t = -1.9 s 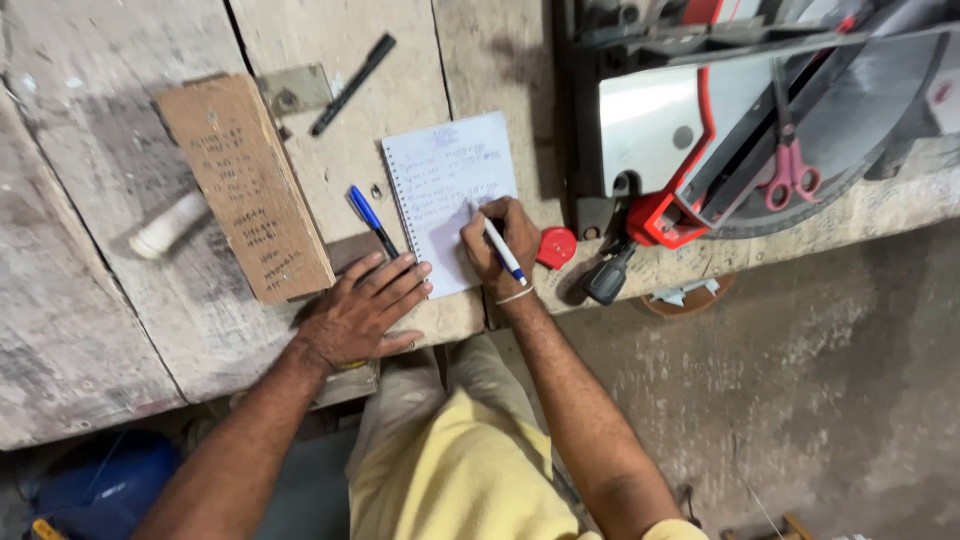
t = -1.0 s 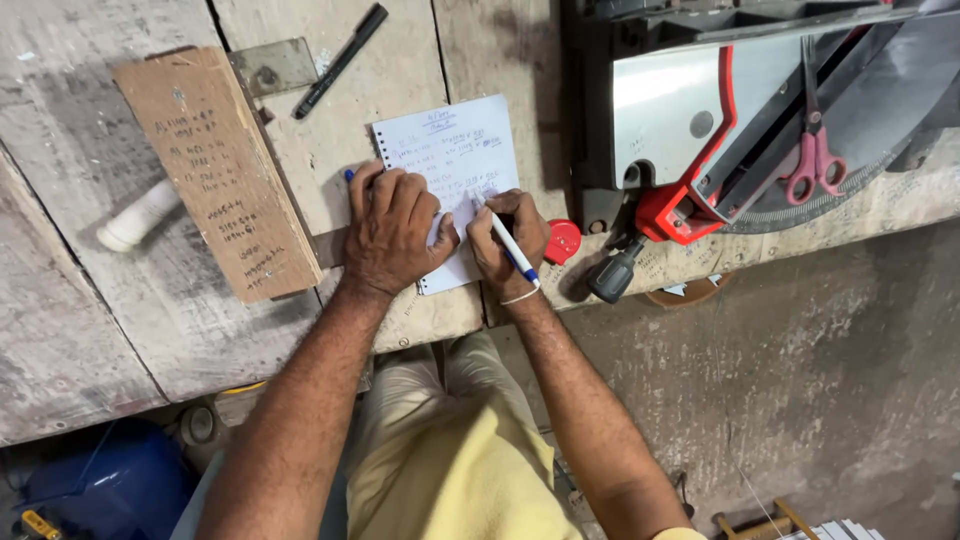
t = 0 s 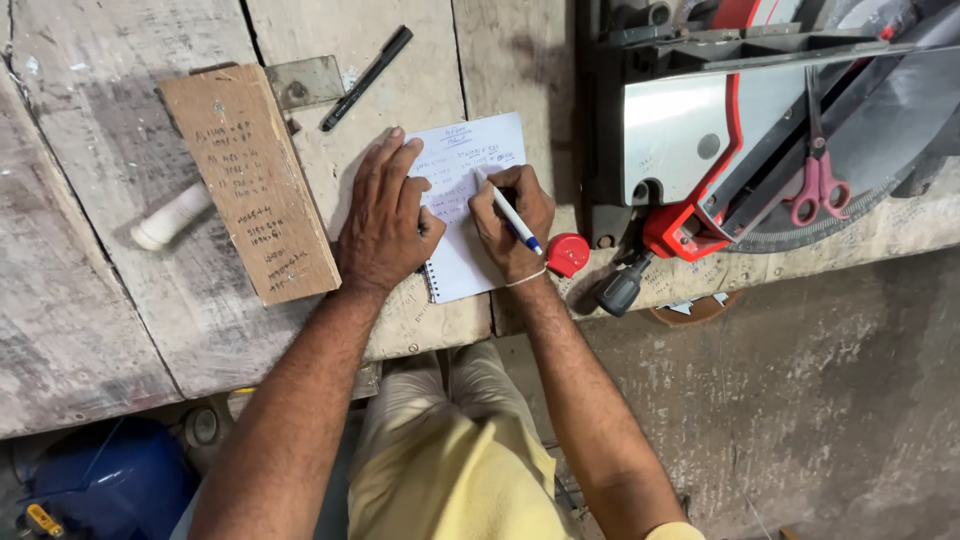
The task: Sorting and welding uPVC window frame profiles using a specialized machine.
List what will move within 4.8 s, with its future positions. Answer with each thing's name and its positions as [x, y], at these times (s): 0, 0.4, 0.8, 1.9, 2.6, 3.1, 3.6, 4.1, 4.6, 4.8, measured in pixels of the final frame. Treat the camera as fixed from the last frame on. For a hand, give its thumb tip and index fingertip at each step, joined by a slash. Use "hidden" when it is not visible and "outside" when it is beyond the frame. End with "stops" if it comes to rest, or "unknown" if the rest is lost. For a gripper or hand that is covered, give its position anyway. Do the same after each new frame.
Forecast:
white and blue ballpoint pen: [510, 213] [502, 218] [520, 260] [517, 265] [517, 269] [509, 268] [505, 274] [500, 257] [500, 224] [500, 220]
right hand: [485, 182]/[498, 186] [480, 182]/[494, 184] [498, 223]/[509, 220] [495, 237]/[505, 235] [496, 233]/[508, 232] [491, 233]/[502, 231] [486, 240]/[498, 236] [478, 229]/[489, 224] [479, 197]/[489, 190] [478, 195]/[487, 186]

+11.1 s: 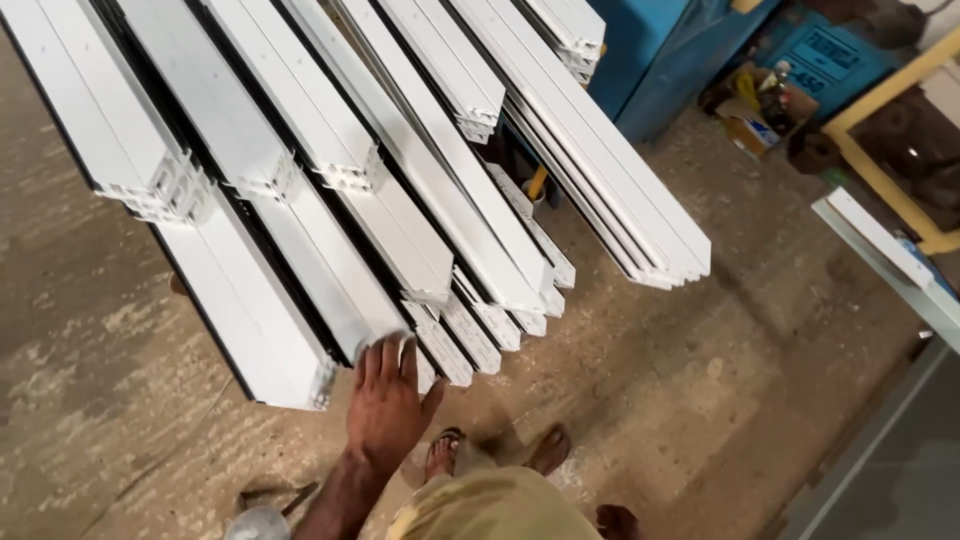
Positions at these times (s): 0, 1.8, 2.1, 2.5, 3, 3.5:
long white uPVC profile with black gasket: [567, 108] [567, 108] [567, 108] [567, 108] [548, 71] [496, 88]
right hand: [596, 509]/[595, 514] [712, 408]/[707, 411] [745, 317]/[742, 316] [704, 251]/[695, 253] [608, 130]/[588, 133] [595, 119]/[580, 137]

